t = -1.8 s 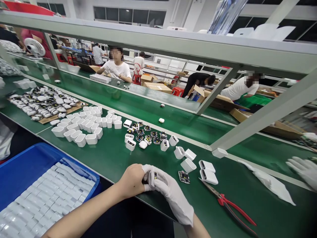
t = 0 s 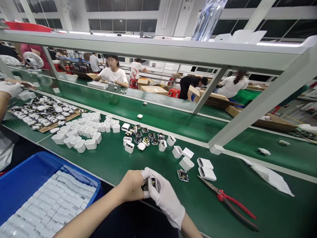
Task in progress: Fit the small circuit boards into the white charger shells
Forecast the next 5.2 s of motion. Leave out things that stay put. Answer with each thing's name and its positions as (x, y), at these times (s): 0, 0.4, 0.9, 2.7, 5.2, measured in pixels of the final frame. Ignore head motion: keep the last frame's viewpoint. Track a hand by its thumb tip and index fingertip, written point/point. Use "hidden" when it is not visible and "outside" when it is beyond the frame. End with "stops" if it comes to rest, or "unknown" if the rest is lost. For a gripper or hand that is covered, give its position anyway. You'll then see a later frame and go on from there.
white charger shell: (153, 184) (154, 185) (151, 198) (162, 206) hidden
left hand: (149, 190)/(147, 183) (148, 192)/(147, 185) (155, 215)/(149, 192) (165, 228)/(162, 188) outside/(158, 229)
right hand: (145, 180)/(144, 168) (145, 185)/(142, 168) (152, 206)/(148, 192) (171, 194)/(148, 203) unknown

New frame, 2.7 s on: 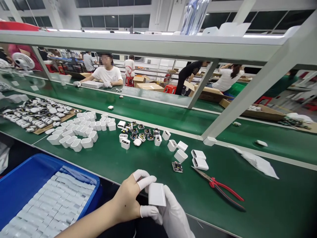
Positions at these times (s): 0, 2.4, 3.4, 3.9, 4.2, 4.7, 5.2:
white charger shell: (157, 195) hidden (143, 153) stops
small circuit board with white pad: (262, 143) (262, 143) (262, 143) hidden hidden hidden (162, 173)
left hand: (158, 213)/(156, 178) (150, 230)/(153, 215) (135, 169)/(138, 158) unknown

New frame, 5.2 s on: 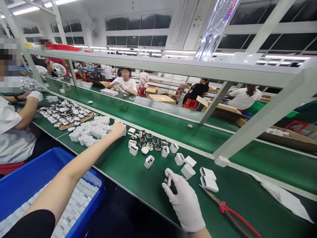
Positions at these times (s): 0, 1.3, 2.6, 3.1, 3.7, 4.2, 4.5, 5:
white charger shell: (123, 131) (161, 196) (155, 181) (154, 179) (153, 185) stops
small circuit board with white pad: (168, 180) (169, 205) (168, 183) (174, 183) (156, 183) stops
left hand: (131, 129)/(129, 125) (166, 205)/(165, 183) (151, 187)/(159, 173) (149, 184)/(160, 176) (152, 192)/(156, 170) stops
right hand: (165, 182)/(166, 169) (173, 209)/(182, 187) (173, 179)/(165, 177) (176, 180)/(174, 171) (156, 186)/(157, 172) (154, 184)/(155, 171) stops

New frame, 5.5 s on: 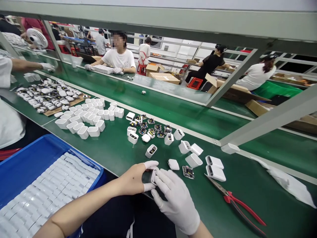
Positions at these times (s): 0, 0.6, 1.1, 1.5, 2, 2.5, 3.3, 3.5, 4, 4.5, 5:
white charger shell: (154, 177) (153, 192) (154, 213) (158, 219) (159, 222) (163, 227) (168, 206) (165, 205) (170, 209) (159, 211) (154, 177)
left hand: (155, 187)/(159, 163) (154, 205)/(161, 173) outside/(165, 192) outside/(169, 195) outside/(167, 193) outside/(170, 200) (164, 209)/(166, 207) (166, 208)/(167, 204) (157, 225)/(158, 190) (156, 224)/(155, 199) (152, 180)/(147, 181)
right hand: (158, 186)/(155, 176) (156, 199)/(153, 193) (154, 218)/(155, 229) (156, 230)/(156, 234) (159, 222)/(159, 229) (157, 224)/(160, 235) (163, 209)/(170, 194) (162, 207)/(170, 189) (170, 209)/(164, 202) (154, 221)/(156, 202) (155, 175)/(156, 170)

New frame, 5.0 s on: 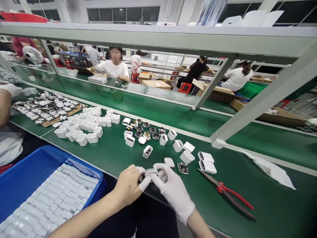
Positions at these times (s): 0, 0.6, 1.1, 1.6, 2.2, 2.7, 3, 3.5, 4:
white charger shell: (152, 175) (161, 156) stops
small circuit board with white pad: (169, 162) (169, 162) (176, 171) (170, 182) (167, 183) (165, 182) (170, 177) (166, 176) (160, 175)
white charger shell: (92, 138) (92, 138) (92, 138) (96, 140) (117, 153) (136, 165) (148, 173) (153, 174) (154, 176)
left hand: (149, 177)/(145, 180) (128, 149)/(129, 140) (127, 145)/(126, 136) (102, 142)/(102, 141) (154, 191)/(158, 170) (151, 190)/(158, 170) (147, 181)/(144, 160) (146, 177)/(150, 164) (152, 183)/(157, 167)
right hand: (152, 172)/(153, 168) (168, 165)/(166, 157) (178, 163)/(169, 162) (165, 186)/(170, 169) (162, 189)/(170, 171) (161, 186)/(167, 171) (167, 178)/(171, 166) (163, 178)/(165, 166) (159, 180)/(161, 166)

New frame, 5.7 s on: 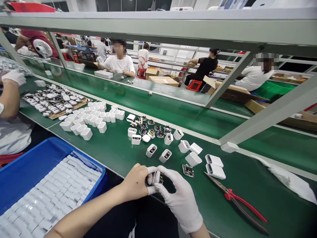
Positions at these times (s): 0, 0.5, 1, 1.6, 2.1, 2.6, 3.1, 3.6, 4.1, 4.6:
white charger shell: (156, 178) (157, 179) (157, 180) (157, 218) (152, 209) (156, 217) (156, 214) (156, 212) (156, 215) (165, 202)
left hand: (157, 188)/(157, 180) (157, 189)/(158, 179) (156, 191)/(158, 179) outside/(155, 218) (160, 224)/(153, 211) (156, 225)/(146, 213) (155, 222)/(148, 213) (159, 223)/(152, 213) (157, 225)/(150, 215) (169, 225)/(169, 188)
right hand: (159, 181)/(159, 166) (161, 187)/(163, 172) (165, 185)/(162, 179) (155, 227)/(155, 223) (155, 215)/(153, 213) (153, 216)/(152, 223) (158, 221)/(154, 219) (159, 217)/(158, 214) (156, 219)/(154, 216) (162, 208)/(171, 190)

